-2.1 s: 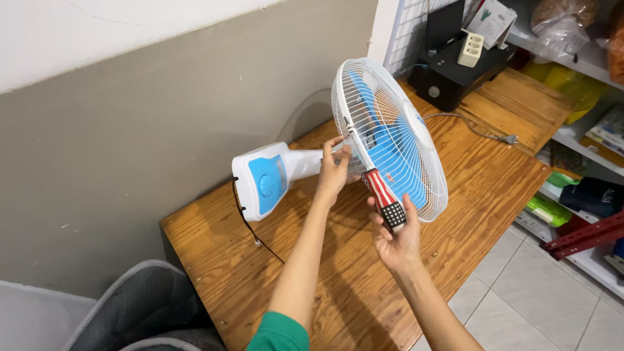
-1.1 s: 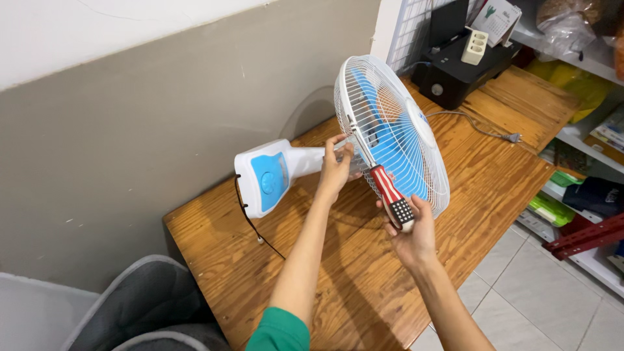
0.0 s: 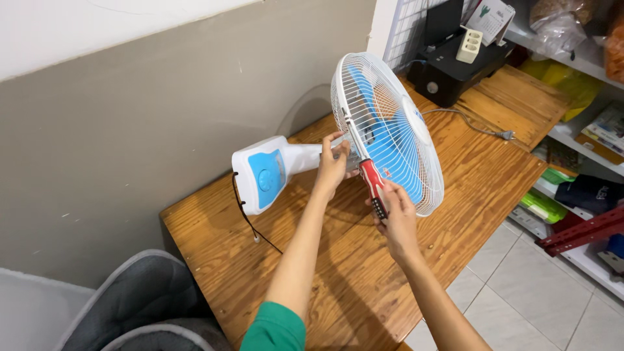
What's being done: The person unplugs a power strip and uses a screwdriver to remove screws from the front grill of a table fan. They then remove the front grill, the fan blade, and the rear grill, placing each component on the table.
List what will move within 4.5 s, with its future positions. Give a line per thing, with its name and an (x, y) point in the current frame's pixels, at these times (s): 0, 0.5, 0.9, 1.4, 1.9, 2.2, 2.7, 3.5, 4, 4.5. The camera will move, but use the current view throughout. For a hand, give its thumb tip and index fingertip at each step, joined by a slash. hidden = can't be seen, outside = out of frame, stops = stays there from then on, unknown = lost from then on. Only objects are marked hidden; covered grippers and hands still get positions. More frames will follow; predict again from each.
left hand: (347, 140)/(342, 133) (330, 131)/(342, 137) (334, 116)/(340, 142) (339, 122)/(343, 140) stops
right hand: (383, 189)/(378, 180) (392, 191)/(377, 188) (393, 193)/(378, 193) (393, 194)/(376, 194) (389, 193)/(376, 198) (366, 201)/(384, 187) (402, 199)/(385, 198) (370, 209)/(383, 193) (405, 194)/(383, 190) (403, 197)/(382, 201)

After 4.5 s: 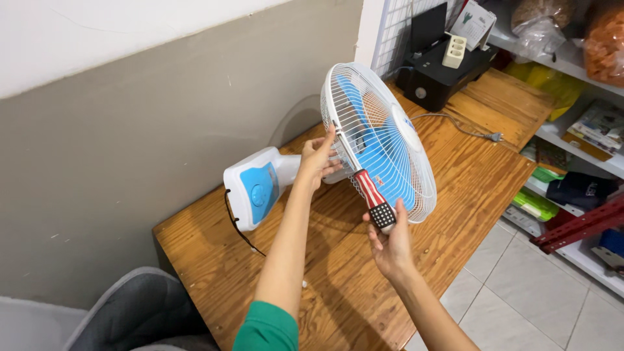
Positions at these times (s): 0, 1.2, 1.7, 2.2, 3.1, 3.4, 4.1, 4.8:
right hand: (397, 201)/(377, 206) (371, 202)/(376, 191) (387, 197)/(375, 193) (360, 206)/(373, 187) (356, 211)/(370, 198) (396, 199)/(380, 192) (360, 211)/(376, 193) (372, 203)/(373, 195)

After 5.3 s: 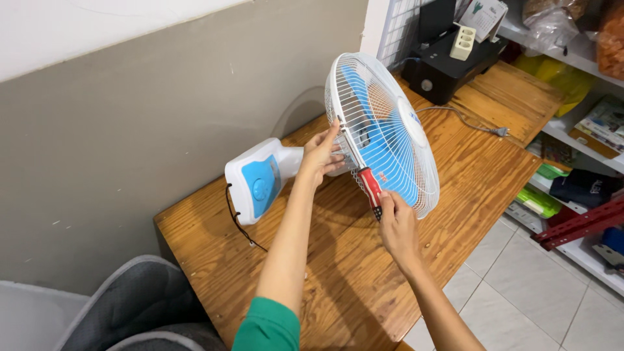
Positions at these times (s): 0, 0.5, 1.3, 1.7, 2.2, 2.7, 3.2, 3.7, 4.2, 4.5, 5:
right hand: (384, 191)/(381, 194) (390, 192)/(371, 197) (393, 194)/(376, 194) (369, 200)/(380, 187) (385, 193)/(373, 201) (366, 203)/(383, 185) (386, 194)/(372, 201) (380, 194)/(373, 196) (389, 194)/(375, 193) (388, 196)/(370, 207) (368, 203)/(386, 185)

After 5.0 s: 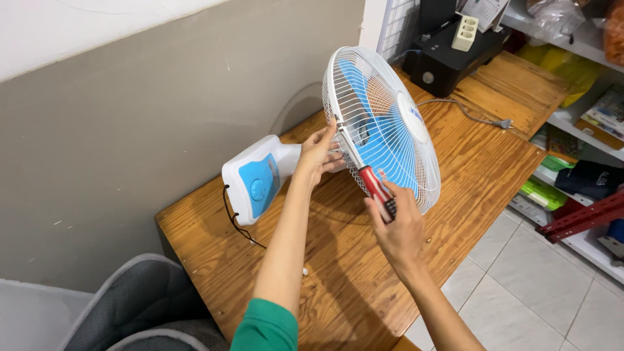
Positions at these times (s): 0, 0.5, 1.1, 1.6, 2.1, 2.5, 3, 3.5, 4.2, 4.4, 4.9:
right hand: (368, 199)/(387, 181) (389, 190)/(373, 195) (379, 191)/(387, 185) (385, 187)/(361, 195) (368, 194)/(377, 190) (380, 190)/(368, 205) (371, 190)/(380, 184) (376, 188)/(364, 200) (375, 185)/(362, 197) (367, 188)/(369, 194) (376, 182)/(371, 186)

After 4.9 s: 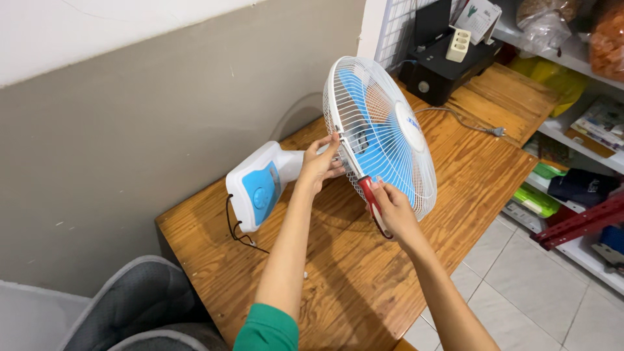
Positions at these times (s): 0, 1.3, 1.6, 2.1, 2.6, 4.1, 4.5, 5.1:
screwdriver with stars-and-stripes handle: (371, 194) (371, 229) (361, 253) (352, 284) (359, 293) stops
white and blue table fan: (352, 147) (339, 177) (336, 180) (334, 182) (334, 182) (339, 180) (336, 178) (333, 178)
white plastic grill rim ring: (373, 139) (360, 160) (359, 160) (356, 165) (356, 165) (362, 163) (359, 162) (384, 166)
left hand: (336, 135)/(334, 141) (326, 212)/(309, 194) (320, 220)/(302, 203) (289, 232)/(286, 226) (288, 205)/(278, 198) (324, 231)/(314, 235) (320, 230)/(314, 233) (333, 221)/(324, 222)
right hand: (374, 185)/(369, 190) (370, 230)/(366, 225) (356, 259)/(353, 250) (356, 292)/(355, 276) (379, 259)/(378, 259) (324, 249)/(332, 223) (326, 251)/(329, 221) (336, 249)/(334, 224)

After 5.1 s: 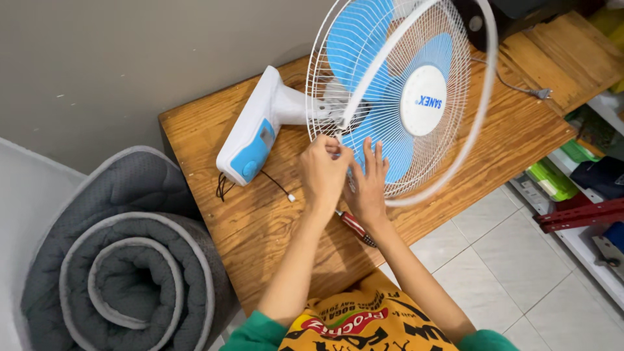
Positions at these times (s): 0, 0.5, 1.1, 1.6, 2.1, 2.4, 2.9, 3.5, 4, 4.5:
white plastic grill rim ring: (419, 98) (439, 136) (462, 117) (477, 124) (516, 145) (586, 121) (620, 67) (580, 22) (565, 2) outside
left hand: (347, 147)/(338, 146) (368, 151)/(347, 141) (382, 160)/(381, 146) (436, 153)/(429, 125) (466, 162)/(463, 136) (499, 152)/(492, 133) (535, 124)/(526, 107) (527, 94)/(512, 88) (521, 89)/(506, 85) (528, 82)/(515, 78)
right hand: (343, 178)/(347, 152) (365, 173)/(366, 153) (415, 172)/(413, 162) (428, 192)/(433, 186) (521, 229)/(552, 223) (602, 230)/(610, 216) outside (619, 92)/(622, 83) (612, 58)/(613, 48) (609, 40)/(609, 30)

